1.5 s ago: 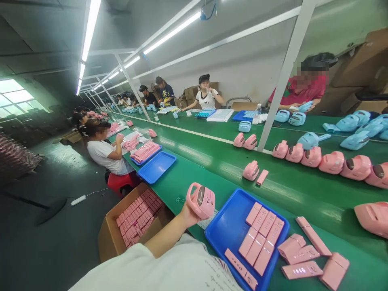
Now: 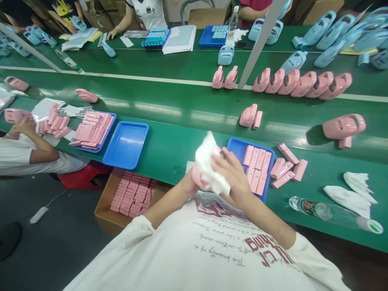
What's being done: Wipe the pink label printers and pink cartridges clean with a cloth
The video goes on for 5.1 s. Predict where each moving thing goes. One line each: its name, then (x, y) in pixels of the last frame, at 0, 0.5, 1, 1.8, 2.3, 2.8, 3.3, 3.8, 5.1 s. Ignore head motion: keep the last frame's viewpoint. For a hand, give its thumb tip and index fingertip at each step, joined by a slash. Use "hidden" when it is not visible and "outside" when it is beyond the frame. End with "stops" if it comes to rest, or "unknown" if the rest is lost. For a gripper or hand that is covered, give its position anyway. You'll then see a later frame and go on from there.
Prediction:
white wiping cloth: (210, 162) (226, 159) (238, 151) (241, 176) (243, 162) (233, 165) (254, 172) (251, 163) (245, 172)
pink label printer with handle: (200, 175) (212, 167) (224, 159) (227, 196) (229, 182) (224, 181) (227, 172) (230, 177) (228, 176)
right hand: (213, 184)/(209, 164) (233, 177)/(230, 156) (240, 169)/(235, 149) (258, 179)/(231, 168) (237, 164)/(232, 157) (235, 178)/(224, 169) (254, 181)/(250, 161) (258, 167)/(244, 157) (244, 163)/(238, 163)

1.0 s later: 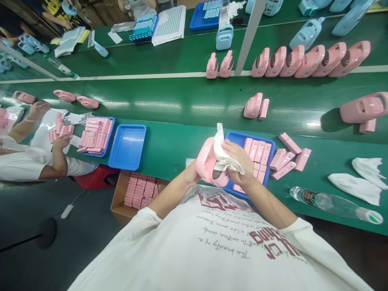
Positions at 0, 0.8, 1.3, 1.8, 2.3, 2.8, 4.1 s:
white wiping cloth: (224, 154) (230, 177) (234, 161) (220, 168) (242, 173) (240, 163) (238, 169)
pink label printer with handle: (211, 162) (213, 199) (219, 183) (214, 182) (215, 175) (218, 179) (219, 176)
left hand: (217, 152)/(224, 149) (208, 186)/(216, 188) (211, 187)/(214, 171) (224, 194)/(211, 163) (210, 188)/(203, 164) (210, 185)/(212, 169) (210, 178)/(213, 167)
right hand: (228, 171)/(221, 152) (244, 181)/(221, 169) (227, 164)/(224, 156) (223, 180)/(213, 172) (242, 182)/(239, 161) (245, 168)/(234, 157) (236, 161)/(231, 160)

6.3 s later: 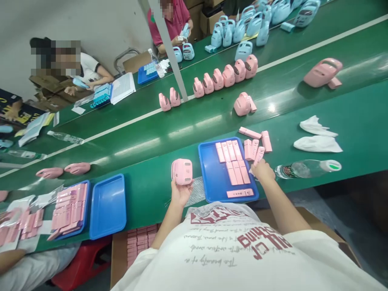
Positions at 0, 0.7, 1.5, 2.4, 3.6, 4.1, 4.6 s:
white wiping cloth: (255, 172) (225, 149) (234, 158) (253, 172) (246, 170) (248, 161) (248, 160)
pink label printer with handle: (182, 171) (175, 129) (184, 123) stops
pink cartridge: (259, 156) (218, 131) (224, 119) stops
pink cartridge: (220, 152) (220, 152) (220, 152) (185, 168) (185, 172) (222, 178) (224, 185)
left hand: (175, 175)/(186, 174) (181, 137)/(171, 136) (210, 151)/(204, 144) (187, 173)/(187, 170) (186, 179)/(184, 171) (213, 176)/(216, 169) (214, 183)/(225, 182)
right hand: (248, 165)/(258, 164) (222, 145)/(223, 140) (233, 152)/(234, 152) (254, 171)/(255, 167) (246, 168)/(246, 164) (252, 158)/(248, 155) (254, 160)/(242, 156)

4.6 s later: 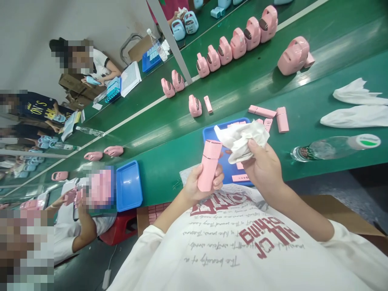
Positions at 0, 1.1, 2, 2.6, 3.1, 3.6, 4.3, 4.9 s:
white wiping cloth: (242, 139) (237, 138) (242, 166) (277, 165) (272, 155) (269, 161) (268, 156) (277, 160)
pink cartridge: (209, 166) (218, 160) (224, 157) (277, 151) (271, 144) stops
pink cartridge: hidden hidden hidden (237, 156) (223, 159) (189, 162) (191, 157) (194, 151)
left hand: (204, 164)/(218, 164) (213, 147)/(225, 159) (226, 153)/(226, 153) (244, 162)/(233, 150) (225, 160)/(227, 157) (191, 164)/(188, 168) (194, 158)/(191, 159) (197, 155)/(194, 154)
right hand: (248, 139)/(238, 136) (232, 156)/(225, 152) (243, 165)/(235, 163) (273, 157)/(278, 158) (271, 153)/(273, 148) (267, 161)/(268, 156) (265, 155)/(266, 151) (275, 158)/(275, 153)

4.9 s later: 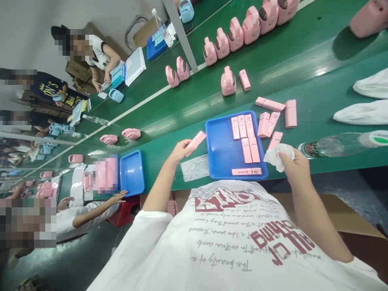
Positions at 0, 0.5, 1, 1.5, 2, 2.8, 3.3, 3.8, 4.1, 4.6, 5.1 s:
white wiping cloth: (279, 156) (269, 150) (268, 148) (296, 164) (271, 156) (247, 158) (257, 160) (243, 149) (229, 136) (225, 141) (215, 155)
pink cartridge: (195, 143) (209, 155) (208, 150) (190, 155) (187, 147) (201, 159) (188, 156) (187, 158) (201, 158) (209, 161) (214, 150)
left hand: (198, 147)/(195, 146) (200, 148)/(221, 155) (209, 154)/(206, 146) (192, 155)/(188, 157) (190, 147)/(188, 150) (196, 157)/(213, 155) (187, 159)/(186, 159) (188, 155)/(191, 158) (197, 155)/(205, 158) (199, 148)/(214, 161) (172, 162)/(170, 162)
right hand: (278, 154)/(278, 149) (270, 148)/(269, 141) (269, 150)/(266, 141) (295, 164)/(295, 157) (272, 155)/(268, 149) (248, 155)/(246, 150) (256, 157)/(255, 154) (243, 145)/(242, 142) (228, 138)/(226, 131) (225, 135)/(221, 135) (208, 150)/(211, 147)

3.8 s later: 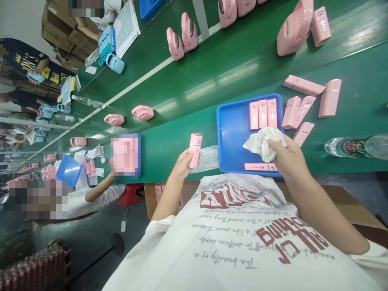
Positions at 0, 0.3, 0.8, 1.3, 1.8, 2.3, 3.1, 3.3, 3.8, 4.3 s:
white wiping cloth: (264, 143) (253, 129) (245, 133) (229, 149) (240, 145) (248, 148) (255, 152) (258, 143) (269, 131) (252, 113)
pink cartridge: (195, 150) (216, 155) (223, 158) (229, 143) (239, 136) (253, 138) (260, 142) (254, 138) (243, 128) (234, 160)
blue tray full of pink cartridges: (127, 155) (127, 155) (127, 155) (127, 155) (127, 157) (145, 154) (184, 151) stops
left hand: (197, 148)/(198, 149) (212, 153)/(220, 154) (211, 142)/(229, 157) (176, 152)/(173, 152) (151, 156)/(147, 155) (169, 156)/(166, 155) (213, 149)/(210, 147) (226, 143)/(220, 138) (240, 141)/(239, 125) (221, 137)/(242, 149)
right hand: (266, 139)/(263, 134) (254, 132)/(249, 122) (248, 126)/(239, 126) (222, 143)/(224, 139) (232, 132)/(236, 131) (245, 136)/(247, 136) (255, 135)/(254, 137) (250, 131)/(248, 132) (286, 108)/(282, 99) (238, 159)/(222, 154)

